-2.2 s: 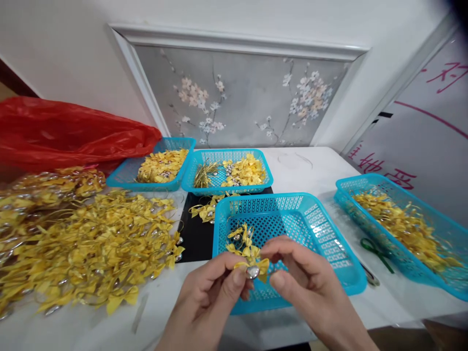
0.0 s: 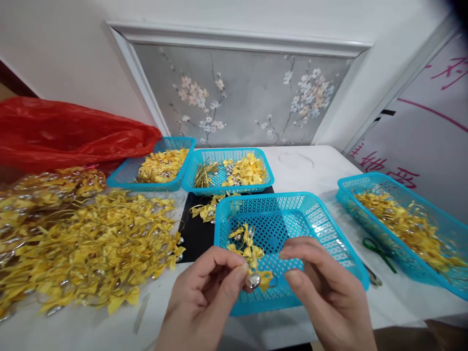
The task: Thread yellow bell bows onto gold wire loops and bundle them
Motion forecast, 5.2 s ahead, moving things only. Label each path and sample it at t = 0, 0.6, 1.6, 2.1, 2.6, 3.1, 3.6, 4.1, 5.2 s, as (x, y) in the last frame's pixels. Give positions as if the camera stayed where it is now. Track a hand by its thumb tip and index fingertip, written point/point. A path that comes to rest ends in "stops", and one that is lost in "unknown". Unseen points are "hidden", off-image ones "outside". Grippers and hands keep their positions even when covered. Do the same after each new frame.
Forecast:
yellow bell bow with gold loop: (255, 279) (262, 282) (437, 191) hidden hidden hidden hidden hidden hidden
yellow bell bow with gold loop: hidden hidden hidden (252, 250) (242, 253) (233, 261) (258, 273) (266, 289) (253, 270)
left hand: (246, 267)/(248, 280) (245, 282)/(261, 287) unknown
right hand: (283, 275)/(281, 263) (267, 282)/(265, 288) (455, 188)/(445, 189) (327, 227)/(315, 224) (257, 232)/(251, 244) (261, 237)/(255, 251) (282, 255)/(270, 241) (271, 275)/(266, 270) (280, 278)/(279, 272)

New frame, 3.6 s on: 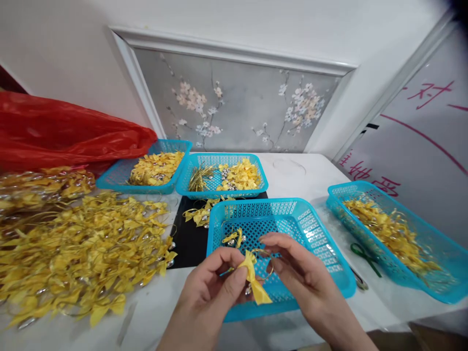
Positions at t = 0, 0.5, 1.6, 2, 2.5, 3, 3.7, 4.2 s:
yellow bell bow with gold loop: (252, 277) (260, 293) (248, 274) (255, 280) (245, 288) (382, 206) hidden hidden
yellow bell bow with gold loop: hidden hidden hidden hidden hidden (241, 263) (237, 266) (231, 283)
left hand: (252, 264)/(251, 271) (260, 278)/(267, 288) (235, 277)/(245, 274) (247, 288)/(247, 299) (238, 274)/(237, 293) (204, 246)/(209, 242) (215, 256)/(221, 257) (240, 275)/(245, 283)
right hand: (276, 260)/(265, 246) (265, 280)/(260, 276) (273, 283)/(273, 277) (264, 285)/(256, 282) (275, 286)/(272, 268) (385, 217)/(403, 204) (261, 257)/(259, 267) (255, 264)/(270, 294)

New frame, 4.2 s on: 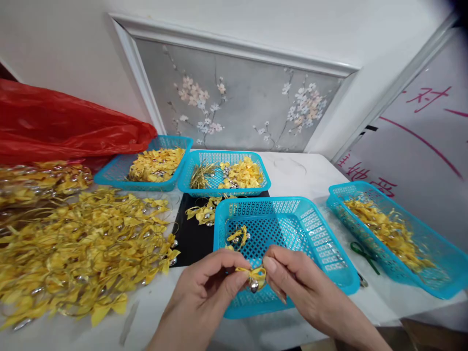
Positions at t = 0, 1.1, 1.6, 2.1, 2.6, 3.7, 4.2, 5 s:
yellow bell bow with gold loop: (254, 278) (267, 276) (275, 280) (275, 284) (279, 274) (280, 290) (292, 301) (277, 278)
left hand: (249, 272)/(254, 279) (251, 275)/(254, 287) (236, 300)/(252, 302) (257, 309)/(269, 312) (249, 304)/(264, 309) (248, 299)/(258, 309) (262, 306)/(266, 319) (262, 288)/(257, 298)
right hand: (264, 260)/(278, 290) (284, 271)/(275, 244) (280, 273)/(277, 243) (265, 293)/(260, 247) (293, 292)/(290, 235) (279, 267)/(265, 270) (276, 244)/(269, 240) (271, 284)/(271, 291)

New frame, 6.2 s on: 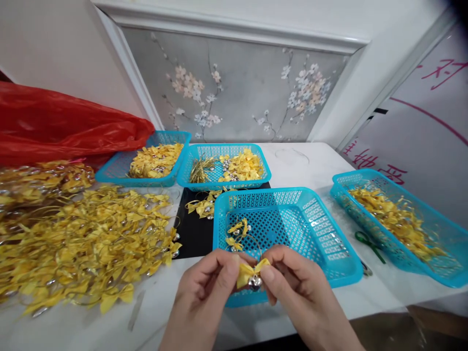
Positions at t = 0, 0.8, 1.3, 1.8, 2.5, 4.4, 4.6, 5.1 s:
yellow bell bow with gold loop: hidden hidden hidden hidden hidden (234, 260) (236, 278) (251, 275)
left hand: (242, 260)/(250, 273) (241, 252)/(252, 263) (243, 260)/(235, 263) (249, 271)/(252, 278) (241, 255)/(243, 283) unknown
right hand: (262, 264)/(261, 279) (267, 265)/(264, 281) (265, 272)/(263, 287) (259, 270)/(259, 287) (252, 273)/(250, 291) (250, 256)/(246, 269) (254, 268)/(245, 277) (263, 272)/(256, 248)

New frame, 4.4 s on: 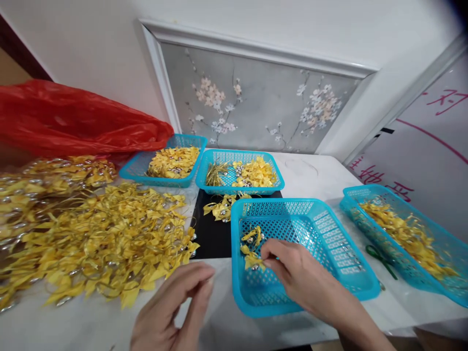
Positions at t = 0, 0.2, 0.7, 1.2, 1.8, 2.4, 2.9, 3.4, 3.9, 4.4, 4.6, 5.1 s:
yellow bell bow with gold loop: (254, 259) (263, 274) (283, 270) (277, 258) (271, 258) (281, 263) (280, 262) (284, 267) (285, 269) (289, 275) (295, 282) (291, 272)
right hand: (270, 256)/(266, 269) (279, 266)/(272, 274) (292, 269)/(287, 245) (278, 277)/(280, 264) (289, 263)/(284, 298) (285, 274)/(282, 284) (302, 254)/(296, 272) (298, 270)/(298, 275) (300, 281)/(298, 278) (298, 283)/(297, 271) (300, 262)/(296, 280) (298, 255)/(297, 276)

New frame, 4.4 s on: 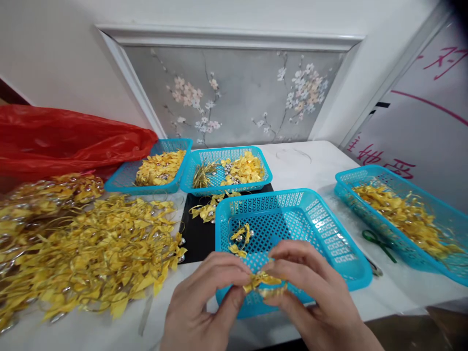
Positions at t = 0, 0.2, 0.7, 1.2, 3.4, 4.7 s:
yellow bell bow with gold loop: (260, 282) (268, 289) (263, 279) (263, 286) (264, 279) (259, 295)
left hand: (238, 285)/(251, 293) (255, 279)/(257, 292) (266, 280)/(259, 275) (257, 273)/(265, 270) unknown
right hand: (272, 289)/(265, 279) (272, 267)/(270, 285) (269, 260)/(271, 281) (265, 259)/(264, 262) (278, 287)/(267, 292) (268, 294)/(265, 300)

